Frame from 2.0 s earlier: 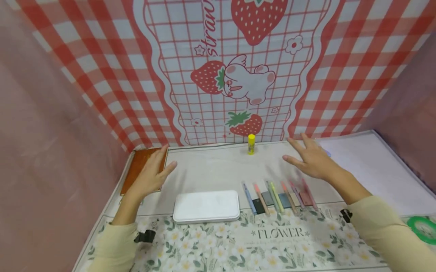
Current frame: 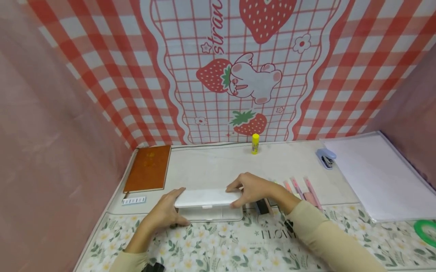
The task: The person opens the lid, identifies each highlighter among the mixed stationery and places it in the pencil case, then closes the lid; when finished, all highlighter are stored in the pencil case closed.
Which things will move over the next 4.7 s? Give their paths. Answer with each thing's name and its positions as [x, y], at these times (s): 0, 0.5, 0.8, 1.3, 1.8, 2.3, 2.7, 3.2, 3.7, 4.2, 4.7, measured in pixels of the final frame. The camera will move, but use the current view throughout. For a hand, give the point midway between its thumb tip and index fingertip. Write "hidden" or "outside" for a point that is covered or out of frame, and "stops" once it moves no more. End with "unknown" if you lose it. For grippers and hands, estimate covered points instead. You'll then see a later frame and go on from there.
white plastic pencil case: [209, 204] [210, 198] [211, 193] stops
blue highlighter: [254, 200] [254, 200] [254, 200] [254, 200] [254, 200] [254, 199] [256, 184] [225, 177] [196, 189] [201, 195] [200, 195]
left hand: [189, 203] [184, 198] [183, 193] stops
right hand: [227, 199] [229, 176] [231, 166] [234, 167] [249, 189] [249, 191] [248, 175] [221, 176] [197, 188] [197, 193] [195, 193]

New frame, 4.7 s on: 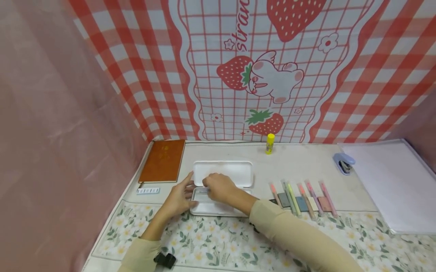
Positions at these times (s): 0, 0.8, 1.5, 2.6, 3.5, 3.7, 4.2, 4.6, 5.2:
coral-capped orange highlighter: [276, 195] [279, 198] [281, 200] [232, 179] [211, 195] stops
right hand: [208, 189] [270, 183] [273, 185] [225, 175] [206, 194] [205, 195] [213, 190] [264, 179] [285, 185]

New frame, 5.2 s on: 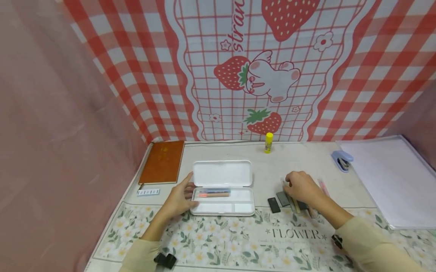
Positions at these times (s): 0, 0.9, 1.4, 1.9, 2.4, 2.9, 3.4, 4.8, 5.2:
gray-green highlighter: [290, 199] [289, 197] [293, 171] [255, 168] [211, 181] [213, 195] [213, 198] stops
right hand: [284, 183] [285, 184] [282, 164] [242, 162] [205, 178] [202, 194] [202, 195] [289, 175] [288, 186]

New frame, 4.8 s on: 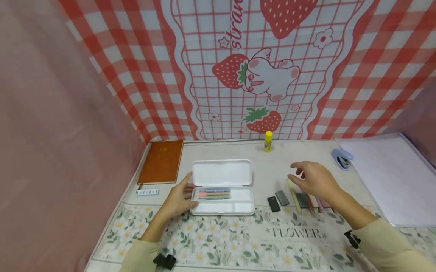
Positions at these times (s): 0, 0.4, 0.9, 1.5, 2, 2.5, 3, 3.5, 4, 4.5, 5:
yellow highlighter: [295, 197] [295, 198] [293, 195] [286, 174] [233, 174] [215, 187] stops
right hand: [288, 174] [288, 185] [286, 183] [276, 170] [228, 173] [207, 184] [205, 189] [208, 186] [272, 177] [299, 184] [302, 188]

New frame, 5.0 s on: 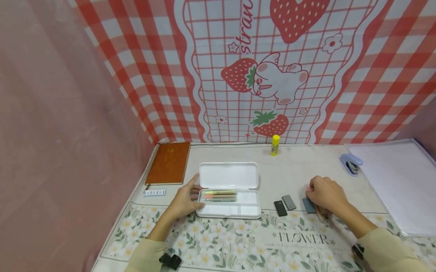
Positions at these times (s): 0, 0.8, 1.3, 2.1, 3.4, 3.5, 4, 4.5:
peach highlighter: [315, 202] [306, 182] [249, 185] [218, 195] [221, 197] stops
right hand: [309, 192] [294, 174] [238, 180] [205, 195] [287, 171] [301, 171] [317, 185] [316, 188]

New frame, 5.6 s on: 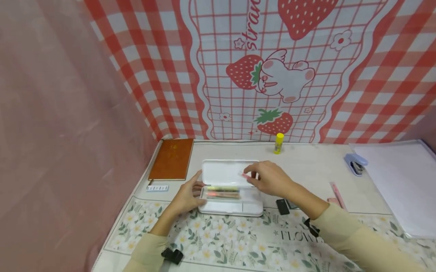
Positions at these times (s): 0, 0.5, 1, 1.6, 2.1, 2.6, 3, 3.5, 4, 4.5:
pink-capped purple highlighter: [255, 181] [221, 190] [219, 195] [224, 196] stops
pink highlighter: [339, 196] [339, 196] [339, 196] [339, 196] [339, 196] [339, 196] [346, 200] [354, 183] [296, 173] [245, 183]
right hand: [245, 177] [212, 190] [211, 195] [222, 187] [314, 171] [333, 187] [334, 191] [335, 176] [280, 167] [236, 178]

